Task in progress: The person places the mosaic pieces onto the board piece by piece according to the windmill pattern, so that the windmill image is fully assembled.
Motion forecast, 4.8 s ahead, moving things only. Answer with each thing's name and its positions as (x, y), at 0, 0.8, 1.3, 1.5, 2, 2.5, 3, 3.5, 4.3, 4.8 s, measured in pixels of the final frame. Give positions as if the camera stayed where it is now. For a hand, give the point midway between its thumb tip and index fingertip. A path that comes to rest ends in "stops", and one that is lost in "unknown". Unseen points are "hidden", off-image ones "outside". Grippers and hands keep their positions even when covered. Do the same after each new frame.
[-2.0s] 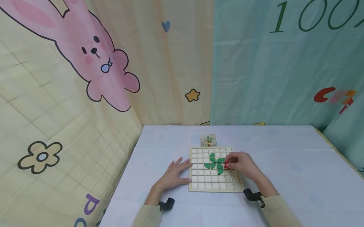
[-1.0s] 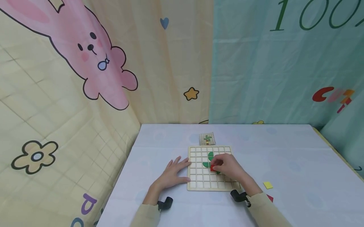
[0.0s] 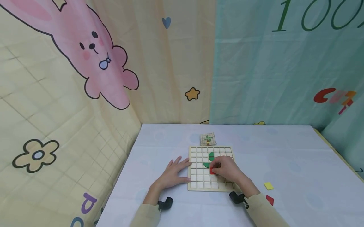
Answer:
right hand: (210, 171) (212, 170) (220, 166) (223, 166) (230, 167) (240, 171) (250, 175) (260, 181) (265, 188) (267, 189)

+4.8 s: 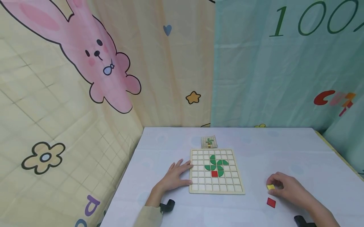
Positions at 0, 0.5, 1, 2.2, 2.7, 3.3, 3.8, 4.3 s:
yellow square mosaic tile: (271, 187) (271, 187) (270, 187) (256, 180) (248, 178) (239, 176) (232, 175) (226, 175)
right hand: (268, 191) (269, 190) (268, 190) (254, 183) (246, 180) (237, 178) (230, 176) (224, 175)

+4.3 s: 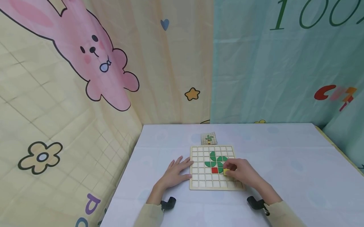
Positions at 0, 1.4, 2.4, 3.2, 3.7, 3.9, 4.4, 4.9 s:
yellow square mosaic tile: (226, 172) (215, 177) stops
right hand: (224, 172) (214, 177) (217, 176) (226, 173) (232, 174) (236, 175) (244, 179) (253, 184)

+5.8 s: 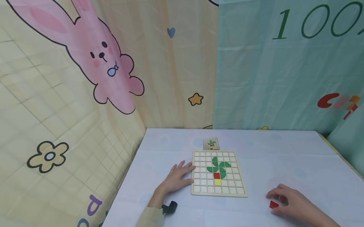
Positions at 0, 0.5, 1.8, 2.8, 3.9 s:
red square mosaic tile: (274, 205) (272, 202) (266, 197) (255, 190) (238, 185)
right hand: (268, 206) (272, 205) (265, 199) (252, 191) (235, 186)

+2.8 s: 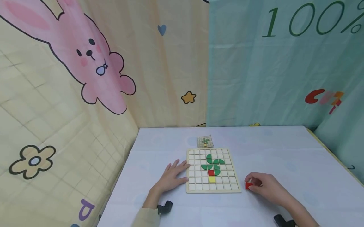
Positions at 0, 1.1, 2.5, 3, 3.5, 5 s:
red square mosaic tile: (249, 185) (232, 181) (214, 183) (213, 185) stops
right hand: (246, 187) (230, 183) (212, 185) (211, 186) stops

